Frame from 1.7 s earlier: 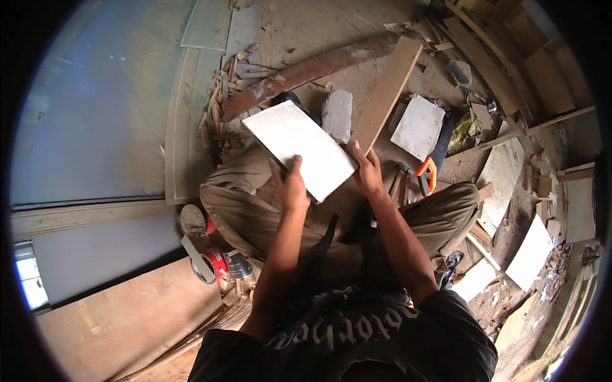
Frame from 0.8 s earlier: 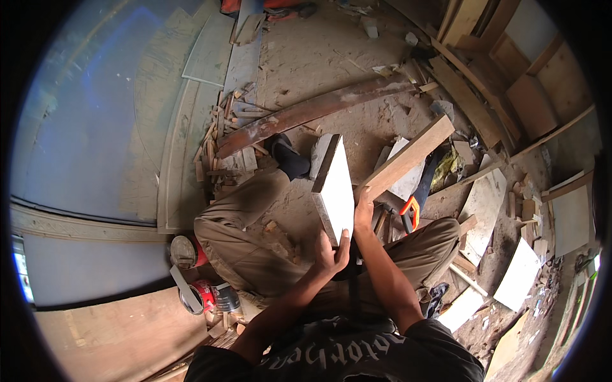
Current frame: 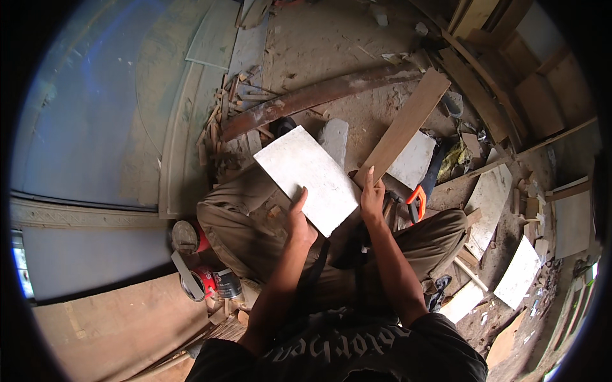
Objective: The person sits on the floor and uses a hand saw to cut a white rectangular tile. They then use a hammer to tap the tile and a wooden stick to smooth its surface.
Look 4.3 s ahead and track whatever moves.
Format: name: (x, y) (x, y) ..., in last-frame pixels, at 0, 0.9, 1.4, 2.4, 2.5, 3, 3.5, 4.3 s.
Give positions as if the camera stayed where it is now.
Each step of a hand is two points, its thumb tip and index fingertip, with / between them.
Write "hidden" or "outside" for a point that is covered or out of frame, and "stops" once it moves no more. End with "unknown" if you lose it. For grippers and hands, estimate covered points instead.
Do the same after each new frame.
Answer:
white rectangular tile: (306, 180) (312, 182) (307, 175) (314, 196) (313, 192) (306, 187) (302, 182) (304, 180)
short flat wooden plank: (403, 127) (379, 131) (384, 149) (360, 180) (363, 178) (368, 183) (395, 180) (383, 184)
reddish-brown sandpaper piece: hidden hidden hidden (342, 184) (344, 180) (349, 197) (387, 193) (391, 205)
left hand: (305, 188)/(309, 181) (320, 183)/(307, 178) (343, 166)/(328, 146) (295, 188)/(294, 192) (286, 186)/(290, 186) (275, 176)/(276, 173) (277, 159)/(275, 158) (299, 145)/(295, 143)
right hand: (370, 169)/(361, 168) (347, 181)/(338, 181) (375, 177)/(353, 167) (345, 190)/(344, 176) (348, 186)/(348, 173) (367, 193)/(354, 180) (409, 184)/(394, 179) (407, 182)/(386, 179)

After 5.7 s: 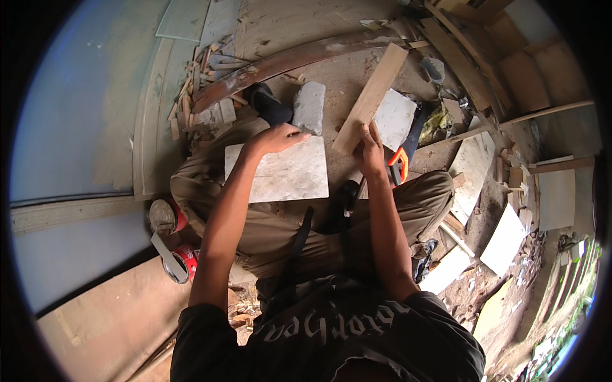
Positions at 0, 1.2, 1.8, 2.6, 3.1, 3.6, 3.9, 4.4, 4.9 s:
white rectangular tile: (279, 169) (303, 184) (307, 198) (434, 247) (443, 286) (537, 191) (527, 215) (539, 166) (479, 187)
short flat wooden plank: (371, 98) (309, 119) (320, 127) (488, 143) (478, 246) (560, 189) (586, 129) hidden (446, 164)
reddish-brown sandpaper piece: hidden (354, 143) (352, 142) (416, 248) (437, 294) (429, 296) (469, 302) hidden hidden
left hand: (307, 136)/(292, 142) (311, 125)/(316, 123) (328, 138)/(334, 138) (491, 210)/(485, 198) (479, 287)/(477, 274) (586, 181)/(594, 195) unknown
right hand: (364, 125)/(358, 113) (358, 132)/(352, 139) (339, 140)/(344, 132) (489, 221)/(480, 219) (446, 300)/(441, 292) (439, 301)/(438, 298) (476, 310)/(476, 302) (549, 218)/(551, 204) (498, 225)/(486, 223)

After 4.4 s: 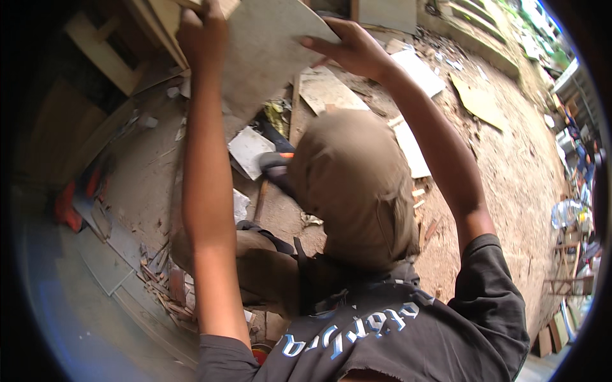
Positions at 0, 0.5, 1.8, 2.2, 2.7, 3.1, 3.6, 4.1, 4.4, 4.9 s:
white rectangular tile: (268, 53) (322, 98) (299, 145) (259, 157) (235, 194) (230, 211) (243, 228) (240, 223) (232, 237) (223, 235)
short flat wooden plank: (196, 6) (302, 120) stops
reddish-brown sandpaper piece: hidden hidden (402, 106) (300, 90) (241, 203) hidden hidden hidden (262, 170) (261, 219)
left hand: (212, 3)/(203, 10) (268, 90)/(266, 105) (287, 145)/(287, 146) (239, 173)/(245, 159) (213, 236)/(223, 190) (219, 233)/(230, 206) (228, 253)/(234, 231) (228, 254)/(235, 230) (213, 263)/(220, 243) (206, 255)/(213, 240)
right hand: (307, 46)/(308, 37) (364, 84)/(361, 96) (414, 103)/(415, 106) (316, 96)/(307, 89) (258, 216)/(241, 208) (251, 222)/(231, 212) (253, 225)/(238, 213) (255, 250)/(236, 242) (262, 174)/(256, 167) (259, 228)/(255, 222)

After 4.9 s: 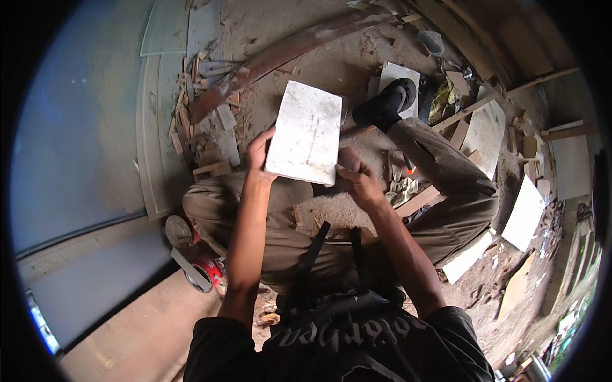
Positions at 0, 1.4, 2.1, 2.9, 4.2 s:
white rectangular tile: (306, 133) (314, 109) (331, 115) (320, 137) (320, 139)
reddish-brown sandpaper piece: (349, 160) hidden hidden (399, 98) hidden
left hand: (271, 129)/(292, 123) (273, 103)/(283, 100) (272, 127)/(286, 114) (248, 150)/(263, 129) (301, 163)/(299, 161)
right hand: (339, 166)/(340, 153) (299, 132)/(299, 116) (295, 154)/(290, 131) (408, 90)/(397, 94) (336, 149)/(322, 126)

